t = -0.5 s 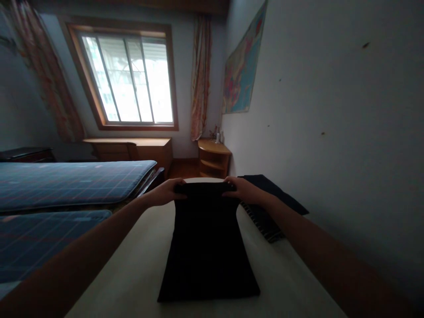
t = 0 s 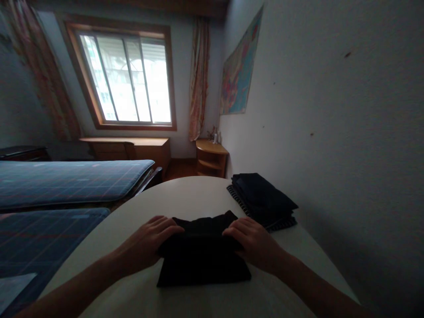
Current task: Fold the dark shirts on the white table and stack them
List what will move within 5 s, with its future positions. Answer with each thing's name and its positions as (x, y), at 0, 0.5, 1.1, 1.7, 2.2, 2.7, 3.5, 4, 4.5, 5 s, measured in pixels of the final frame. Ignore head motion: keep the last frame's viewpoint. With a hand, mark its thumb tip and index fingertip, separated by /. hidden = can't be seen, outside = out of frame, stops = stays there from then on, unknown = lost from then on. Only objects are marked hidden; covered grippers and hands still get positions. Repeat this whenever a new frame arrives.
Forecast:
left hand: (163, 241)/(183, 234) (161, 261)/(184, 256) (169, 227)/(176, 216) (173, 225)/(179, 222) (173, 227)/(179, 223) (173, 227)/(179, 223) (173, 226)/(179, 223) (171, 224)/(178, 221) (187, 237)/(195, 219) (192, 256)/(201, 233)
right hand: (232, 244)/(224, 238) (241, 269)/(224, 260) (232, 226)/(227, 210) (228, 230)/(221, 219) (230, 248)/(216, 222) (229, 233)/(221, 217) (228, 225)/(227, 219) (232, 223)/(229, 219) (228, 221)/(226, 213) (211, 266)/(206, 231)

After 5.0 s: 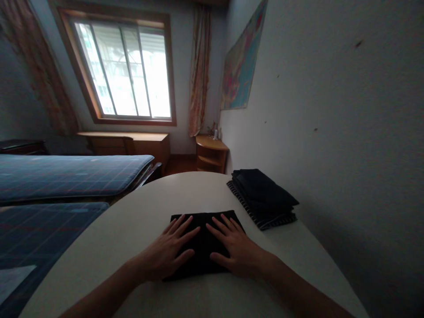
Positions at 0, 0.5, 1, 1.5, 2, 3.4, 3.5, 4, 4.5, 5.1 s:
black shirt: (204, 245) (207, 245) (218, 251) (228, 221) (243, 175) (261, 192) (261, 192) (265, 191) stops
left hand: (191, 251)/(200, 229) (181, 230)/(180, 213) (176, 222)/(177, 213) (177, 226)/(179, 215) (177, 227)/(179, 216) (177, 231)/(181, 217) (177, 231)/(181, 217) (181, 233)/(184, 217) unknown
right hand: (211, 261)/(205, 226) (204, 222)/(205, 211) (216, 228)/(215, 222) (227, 202)/(223, 193) (242, 160)/(242, 153) (253, 178)/(256, 175) (255, 176)/(256, 173) (223, 217)/(223, 204) (218, 230)/(220, 214) (219, 230)/(220, 214)

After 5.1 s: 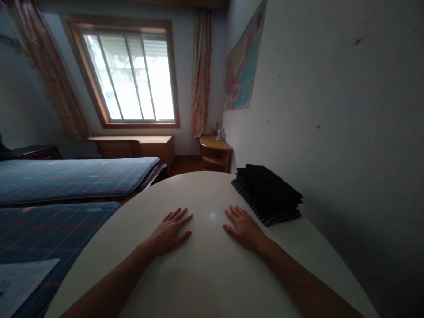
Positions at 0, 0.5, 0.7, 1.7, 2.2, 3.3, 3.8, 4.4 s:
black shirt: (268, 187) (268, 187) (268, 187) (198, 215) (163, 222) (190, 221) (145, 211) (123, 239)
navy blue shirt: (271, 192) (271, 192) (271, 192) (271, 192) hidden (249, 174) (184, 181) (190, 225)
left hand: (189, 232)/(192, 215) (189, 232)/(192, 215) (188, 230)/(192, 215) (178, 229)/(178, 180) (140, 187)/(145, 185) (224, 166)/(205, 141) (136, 72)/(140, 83) (175, 158)/(171, 153)
right hand: (224, 226)/(225, 211) (225, 226)/(225, 211) (234, 209)/(231, 201) (191, 196)/(183, 191) unknown

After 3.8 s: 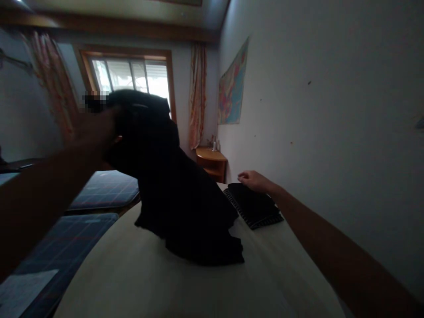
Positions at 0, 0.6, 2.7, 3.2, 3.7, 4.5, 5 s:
black shirt: (151, 212) (133, 235) hidden hidden hidden hidden hidden
navy blue shirt: (179, 190) (183, 221) hidden hidden (160, 173) (170, 175) (149, 185)
black shirt: (253, 201) (254, 202) (209, 177) (189, 201) (180, 213) hidden hidden
dark gray shirt with white trim: hidden hidden (257, 205) (257, 205) (256, 202) (214, 211) (200, 213)
black shirt with white stripes: (254, 222) (254, 222) (254, 222) (254, 222) (254, 222) (254, 222) (251, 209)
left hand: (150, 121)/(150, 123) (173, 172)/(169, 168) unknown
right hand: (239, 179)/(239, 178) (254, 190)/(252, 187) (214, 124)/(214, 109) (232, 186)/(233, 180) (243, 203)/(246, 200) (208, 171)/(202, 160) (241, 196)/(242, 193)

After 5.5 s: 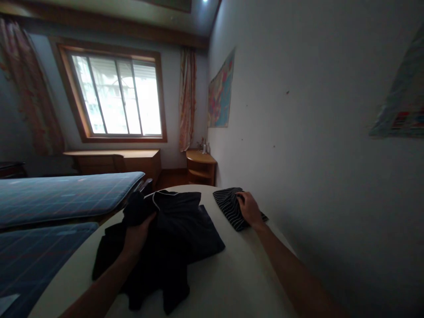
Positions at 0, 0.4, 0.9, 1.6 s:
navy blue shirt: (136, 208) (139, 219) (137, 221) (135, 222)
black shirt with white stripes: (235, 209) (230, 217) stops
right hand: (239, 200)/(235, 196) (216, 218)/(215, 213) (220, 223)/(219, 218) (226, 213)/(227, 211)

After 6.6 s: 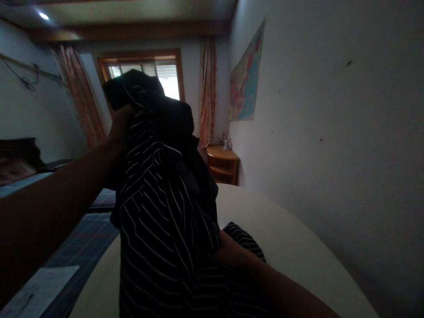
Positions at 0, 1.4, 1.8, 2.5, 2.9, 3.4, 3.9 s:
black shirt with white stripes: (166, 225) (164, 220) (172, 215) (172, 200) (175, 196) (168, 206) (168, 206)
right hand: (205, 256)/(200, 246) (177, 213)/(179, 194) (183, 202)/(186, 185) (179, 218)/(183, 192) (196, 223)/(197, 204) (231, 252)/(235, 232) (230, 252)/(231, 231)

